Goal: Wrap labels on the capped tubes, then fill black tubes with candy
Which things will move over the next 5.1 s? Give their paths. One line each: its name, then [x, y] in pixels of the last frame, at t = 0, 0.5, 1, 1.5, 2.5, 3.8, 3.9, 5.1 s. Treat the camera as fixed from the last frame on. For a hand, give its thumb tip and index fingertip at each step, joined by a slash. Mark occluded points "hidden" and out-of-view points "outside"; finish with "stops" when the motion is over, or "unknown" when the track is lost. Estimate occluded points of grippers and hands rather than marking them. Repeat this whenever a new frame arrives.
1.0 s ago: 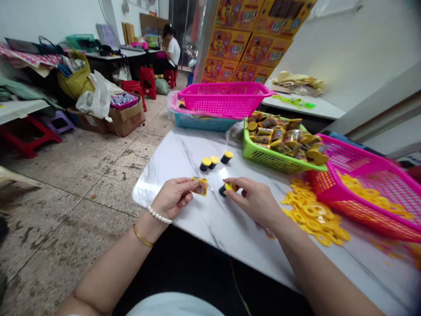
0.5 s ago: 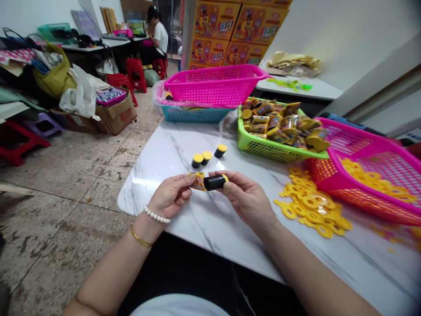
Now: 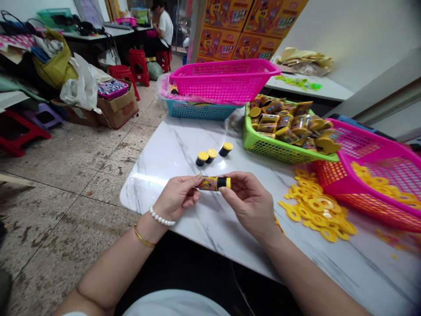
printed yellow label sleeve: [209, 183] [215, 184] [215, 181] [212, 184] [219, 187] [214, 185] [214, 187] [216, 188]
left hand: [208, 176]/[205, 184] [226, 187]/[219, 184] [218, 180]/[213, 180] [220, 190]/[223, 181] [223, 180]/[216, 183] [222, 190]/[217, 188] [224, 187]/[216, 190] [226, 175]/[217, 192]
right hand: [220, 188]/[226, 179] [223, 193]/[223, 177] [227, 190]/[225, 177] [220, 195]/[221, 185] [228, 183]/[219, 183] [223, 188]/[222, 190] [224, 190]/[221, 188] [222, 195]/[222, 183]

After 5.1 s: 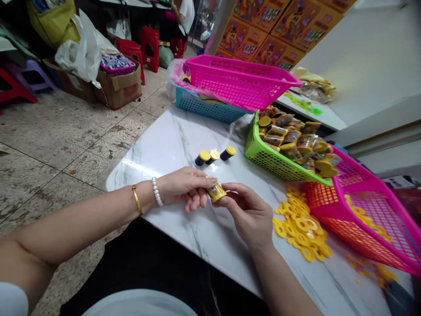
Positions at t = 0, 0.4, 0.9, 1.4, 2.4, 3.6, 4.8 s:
black tube with yellow cap: [216, 192] [214, 195] [222, 186] hidden hidden hidden hidden
printed yellow label sleeve: [215, 190] [213, 193] [221, 185] hidden hidden hidden hidden
left hand: [230, 178]/[215, 195] [231, 178]/[213, 194] [226, 175]/[214, 191] [225, 181]/[210, 184] [207, 193]/[210, 185] [216, 222]/[209, 231] [207, 241]/[199, 235]
right hand: [219, 198]/[223, 187] [220, 198]/[222, 192] [223, 196]/[223, 191] [324, 112]/[318, 117] [263, 220]/[261, 208] [229, 234]/[229, 221] [227, 254]/[208, 246]

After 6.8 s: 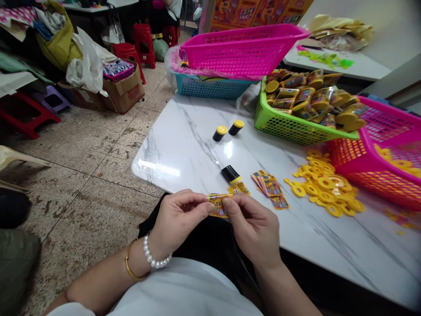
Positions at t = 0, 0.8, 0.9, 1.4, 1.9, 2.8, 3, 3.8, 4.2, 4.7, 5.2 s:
black tube with yellow cap: [231, 176] [241, 183] [239, 187] [228, 193] [230, 182] [257, 144] [257, 145] [253, 148] [275, 123] [337, 73] hidden
printed yellow label sleeve: [219, 205] [202, 182] [204, 184] [209, 187] [220, 177] [253, 141] [255, 142] [253, 146] [275, 121] hidden hidden
black tube with yellow cap: [220, 133] [220, 133] [220, 133] [220, 133] [220, 133] [220, 133] [220, 133] [220, 133] [220, 133] [220, 133] [229, 139]
left hand: [213, 203]/[214, 204] [202, 181]/[197, 184] [204, 182]/[199, 185] [211, 180]/[205, 186] [225, 173]/[213, 160] [268, 135]/[253, 147] [263, 135]/[253, 144] [264, 133]/[245, 149] [249, 121]/[234, 137] [228, 114]/[223, 120] [229, 146]/[232, 139]
right hand: [224, 199]/[223, 210] [244, 189]/[236, 172] [246, 195]/[238, 172] [228, 199]/[233, 186] [226, 193]/[238, 177] [264, 150]/[267, 140] [263, 151]/[266, 142] [261, 154]/[261, 134] [281, 131]/[283, 125] [342, 57]/[338, 70] [240, 191]/[236, 192]

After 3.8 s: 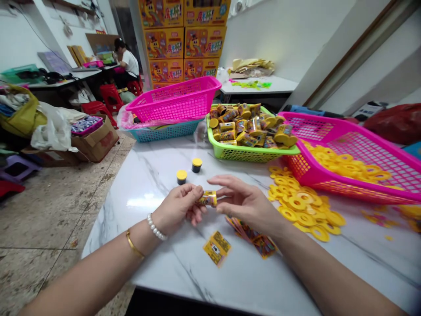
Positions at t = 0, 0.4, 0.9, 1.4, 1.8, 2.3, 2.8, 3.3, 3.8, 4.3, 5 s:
black tube with yellow cap: [209, 198] [217, 170] [251, 116] hidden hidden hidden hidden hidden hidden hidden hidden
printed yellow label sleeve: [207, 198] [216, 170] hidden hidden hidden hidden hidden hidden hidden hidden hidden
black tube with yellow cap: [182, 177] [182, 177] [182, 177] [192, 184] stops
printed yellow label sleeve: [217, 248] [217, 248] [217, 248] [212, 254] [211, 208] [203, 196] [210, 199] [195, 194] [204, 189] [217, 195] [204, 200]
left hand: [209, 187]/[204, 198] [193, 175]/[190, 187] [176, 167]/[175, 172] [193, 192]/[194, 184] [205, 191]/[201, 188] [203, 192]/[200, 196] [203, 188]/[197, 193] [198, 182]/[190, 187] [202, 188]/[195, 193] [201, 190]/[204, 197] [208, 196]/[206, 203]
right hand: [216, 207]/[210, 183] [225, 178]/[224, 174] [247, 106]/[251, 113] [216, 248]/[212, 251] [212, 207]/[218, 209] [209, 202]/[211, 175] [213, 190]/[217, 204] [205, 192]/[207, 199] [210, 190]/[208, 197] [216, 185]/[221, 204] [210, 195]/[215, 213]

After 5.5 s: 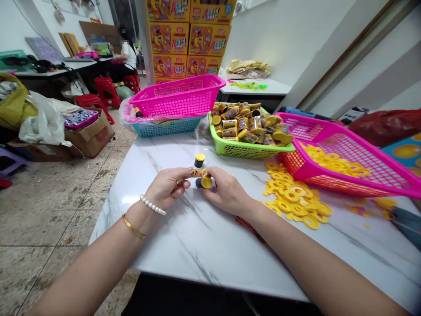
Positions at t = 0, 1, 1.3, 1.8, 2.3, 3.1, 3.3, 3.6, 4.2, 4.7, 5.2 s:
black tube with yellow cap: [204, 183] [217, 177] [208, 183] [208, 186] [205, 184] [207, 192] [209, 193] [205, 195] [210, 177] [210, 191] [273, 99]
printed yellow label sleeve: [199, 173] [206, 176] [198, 180] [202, 184] [200, 183] [205, 192] [208, 192] [205, 194] [209, 177] hidden hidden
left hand: [195, 170]/[197, 173] [205, 169]/[199, 173] [212, 179]/[203, 182] [213, 183]/[209, 184] [213, 178]/[207, 184] [212, 178]/[204, 187] [215, 178]/[210, 193] [209, 172]/[206, 199] [209, 176]/[208, 185] [208, 176]/[201, 185] [213, 179]/[203, 187]
right hand: [205, 188]/[203, 181] [212, 185]/[222, 173] [213, 190]/[210, 179] [214, 191]/[212, 183] [209, 191]/[211, 181] [213, 199]/[206, 181] [214, 195]/[213, 186] [210, 197]/[209, 189] [219, 177]/[214, 172] [213, 198]/[204, 189] [272, 88]/[275, 96]

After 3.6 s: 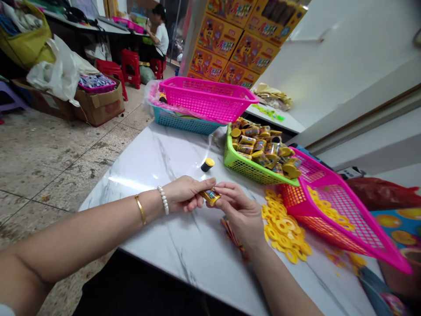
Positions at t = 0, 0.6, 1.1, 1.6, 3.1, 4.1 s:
black tube with yellow cap: [211, 197] [220, 181] [210, 194] [298, 129] hidden hidden
printed yellow label sleeve: [210, 196] [218, 181] hidden hidden hidden hidden
black tube with yellow cap: [207, 164] [207, 164] [207, 164] [207, 164] [211, 178] [220, 185]
left hand: [221, 176]/[208, 200] [219, 180]/[213, 188] [219, 180]/[205, 186] [222, 184]/[206, 189] [212, 186]/[207, 190] [219, 195]/[212, 200]
right hand: [215, 200]/[216, 192] [228, 184]/[225, 178] [211, 202]/[205, 190] [303, 118]/[301, 126] [208, 180]/[202, 174] [238, 224]/[236, 220]

